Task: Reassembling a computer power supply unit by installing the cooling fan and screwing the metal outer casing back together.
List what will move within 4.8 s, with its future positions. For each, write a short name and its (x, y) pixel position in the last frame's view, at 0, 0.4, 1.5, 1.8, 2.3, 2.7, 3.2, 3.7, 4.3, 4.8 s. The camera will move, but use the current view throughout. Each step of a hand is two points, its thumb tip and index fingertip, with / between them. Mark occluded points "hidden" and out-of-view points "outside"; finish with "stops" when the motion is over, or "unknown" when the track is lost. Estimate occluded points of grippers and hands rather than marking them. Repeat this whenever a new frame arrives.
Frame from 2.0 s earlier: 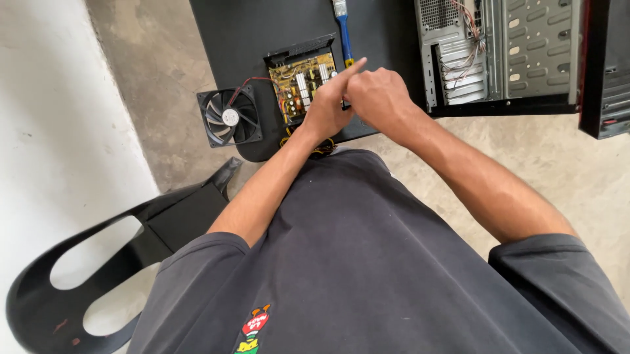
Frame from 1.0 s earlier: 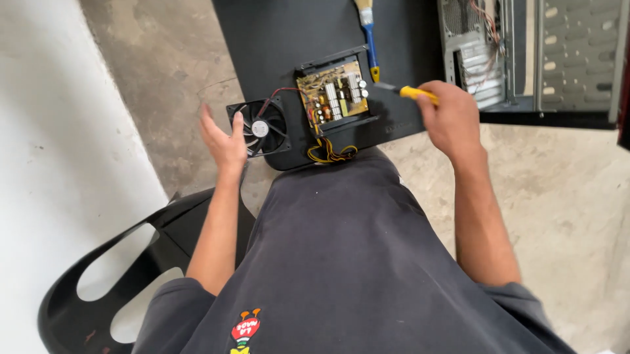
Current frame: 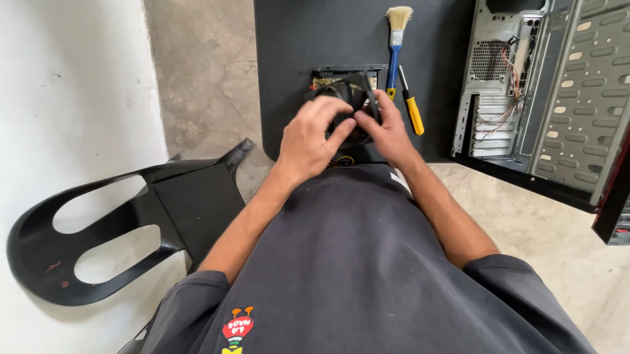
black cooling fan: (346, 106) (354, 102) (349, 107) (349, 107) hidden hidden hidden (367, 124) (360, 121) (361, 107)
black metal power supply cover with grille: hidden hidden outside outside (317, 120) (349, 108) (346, 87) (335, 85) (319, 81) (300, 74)
left hand: (350, 116)/(348, 104) (329, 107)/(322, 90) outside outside (279, 99)/(281, 70) (316, 83)/(310, 84) (315, 82)/(316, 88) (306, 82)/(308, 90) (290, 76)/(289, 67) (268, 70)/(274, 54)
right hand: (358, 112)/(359, 96) (368, 102)/(372, 93) (388, 136)/(393, 124) (392, 135)/(396, 124) (344, 137)/(365, 79) (375, 112)/(379, 98) (373, 121)/(379, 116) (367, 125)/(378, 122) (381, 111)/(379, 103) (374, 115)/(378, 105)

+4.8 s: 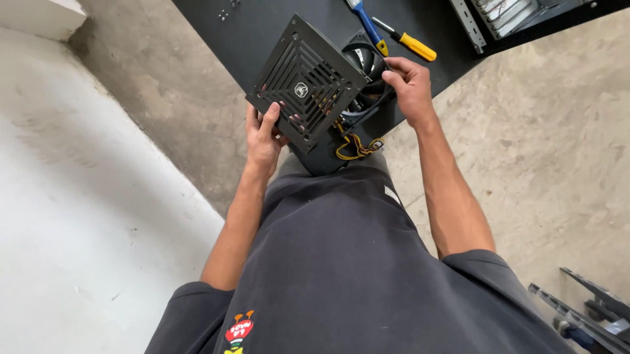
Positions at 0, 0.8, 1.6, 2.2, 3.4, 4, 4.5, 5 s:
black cooling fan: (366, 77) (348, 89) hidden hidden hidden hidden hidden hidden
black metal power supply cover with grille: (302, 88) (351, 97) (365, 113) (347, 133) (334, 109) (332, 102) (326, 111) (317, 103)
power supply base with circuit board: (349, 103) (349, 103) (349, 103) (307, 128) (296, 101) hidden hidden hidden
left hand: (277, 104)/(271, 90) (327, 102)/(305, 78) (332, 54)/(332, 37) (301, 129)/(295, 115) (304, 116)/(299, 100) (293, 102)/(294, 91) (282, 109)/(284, 101) (274, 99)/(276, 92)
right hand: (384, 73)/(380, 62) (393, 94)/(368, 98) (388, 109)/(369, 109) (366, 117)/(359, 114) (378, 73)/(333, 81) (387, 89)/(349, 95) (363, 100)/(343, 106) (359, 104)/(351, 93)

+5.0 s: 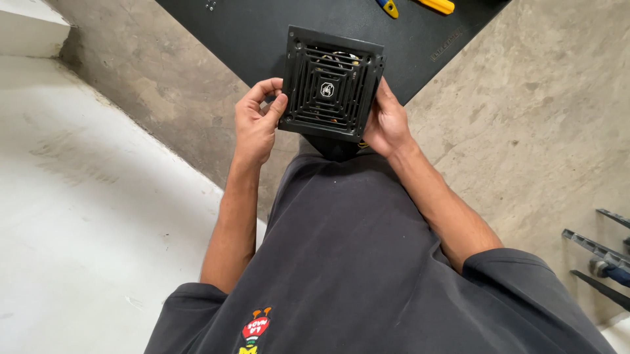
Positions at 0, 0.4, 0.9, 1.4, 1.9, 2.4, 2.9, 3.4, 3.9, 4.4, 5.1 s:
yellow-handled screwdriver: (436, 5) (436, 5) (436, 5) (436, 5) (436, 5) (436, 5) (436, 5) (436, 5) (436, 5) outside outside
black metal power supply cover with grille: (328, 88) (342, 88) (343, 87) (342, 85) (345, 89) (342, 90) (340, 88) (341, 87) (337, 89) (337, 94) (341, 97)
left hand: (281, 92)/(281, 84) (299, 85)/(301, 75) (307, 72)/(308, 60) (319, 53)/(326, 33) (320, 59)/(318, 31) (317, 61)/(317, 35) (333, 63)/(335, 59) (334, 71)/(336, 55) (330, 71)/(333, 56) (331, 80)/(337, 56) (335, 79)/(328, 52)
right hand: (374, 82)/(364, 72) (373, 89)/(370, 84) (373, 90)/(369, 79) (373, 87)/(371, 72) (372, 91)/(374, 76) (372, 91)/(370, 82) (377, 76)/(366, 63) (375, 77)/(366, 64) (381, 75)/(381, 70) (412, 0)/outside outside

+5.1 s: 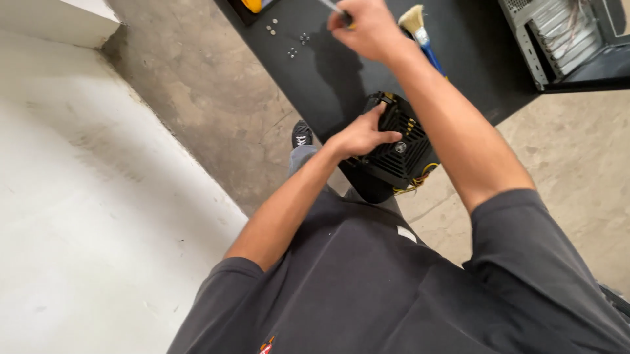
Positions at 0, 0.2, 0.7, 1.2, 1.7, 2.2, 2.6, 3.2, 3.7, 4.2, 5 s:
yellow-handled screwdriver: (345, 17) (288, 14) (275, 10) outside (450, 111) (417, 125) (393, 150) (364, 170) (370, 165) (382, 168) (379, 182)
black metal power supply cover with grille: (400, 148) (390, 155) (384, 151) (391, 149) (398, 142) (394, 144) (384, 148) (401, 138) (403, 136) (404, 134) (397, 139)
small silver screw: hidden hidden hidden hidden (415, 93) (395, 116) (381, 133) (362, 154) stops
left hand: (401, 133)/(393, 106) (400, 131)/(396, 97) (396, 128)/(402, 112) (398, 130)/(392, 94) (397, 130)/(401, 110) (398, 127)/(403, 109) (394, 129)/(395, 112) (398, 127)/(381, 97) (397, 126)/(383, 95) (398, 126)/(400, 113) (400, 125)/(403, 112)
right hand: (338, 29)/(335, 27) (303, 28)/(304, 31) (298, 32)/(301, 26) (314, 7)/(318, 9) (413, 91)/(414, 89) (393, 108)/(395, 110) (377, 130)/(384, 131) (361, 155)/(366, 151) (363, 152)/(369, 152) (364, 153)/(372, 152) (419, 162)/(410, 166)

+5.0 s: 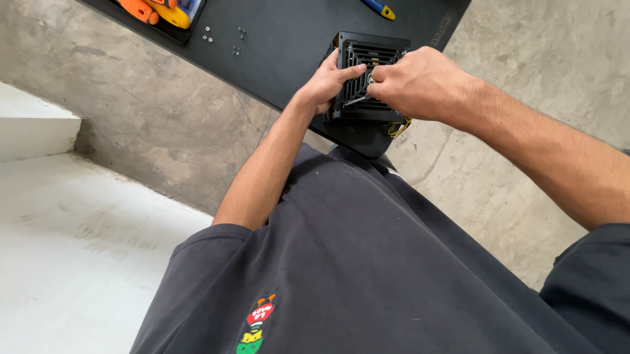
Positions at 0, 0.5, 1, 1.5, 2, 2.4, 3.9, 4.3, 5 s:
yellow-handled screwdriver: (365, 97) (357, 99) (352, 102) hidden hidden hidden hidden (372, 39) (233, 14)
black metal power supply cover with grille: (369, 81) (366, 81) (366, 78) (369, 78) (368, 71) (370, 65) (373, 87) (372, 83) (368, 93)
left hand: (365, 65)/(362, 54) (363, 65)/(361, 53) (363, 65)/(361, 58) (356, 73)/(362, 56) (359, 72)/(360, 55) (361, 65)/(359, 59) (363, 72)/(342, 52) (362, 69)/(339, 53) (363, 65)/(353, 45)
right hand: (399, 87)/(393, 96) (388, 89)/(387, 94) (382, 92)/(377, 95) (351, 94)/(357, 96) (356, 103)/(366, 110) (364, 114)/(367, 122) (353, 108)/(344, 111) (397, 41)/(402, 38) (244, 30)/(253, 21)

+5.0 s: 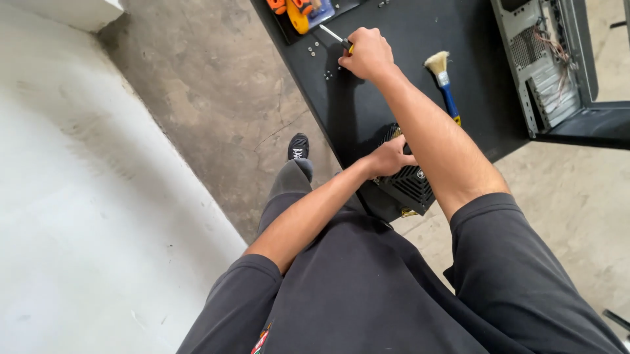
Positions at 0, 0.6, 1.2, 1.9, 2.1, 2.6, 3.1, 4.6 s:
yellow-handled screwdriver: (345, 43) (426, 57) (442, 138) (441, 133) (435, 139) (432, 137) (428, 143) (445, 142)
small silver screw: hidden (398, 66) (424, 136) stops
right hand: (344, 60)/(357, 59) (401, 61)/(396, 66) (422, 135)/(428, 132) (426, 137)/(428, 134) (429, 137)/(431, 140) (427, 136)/(430, 134) (423, 143)/(427, 142) (460, 151)/(458, 143)

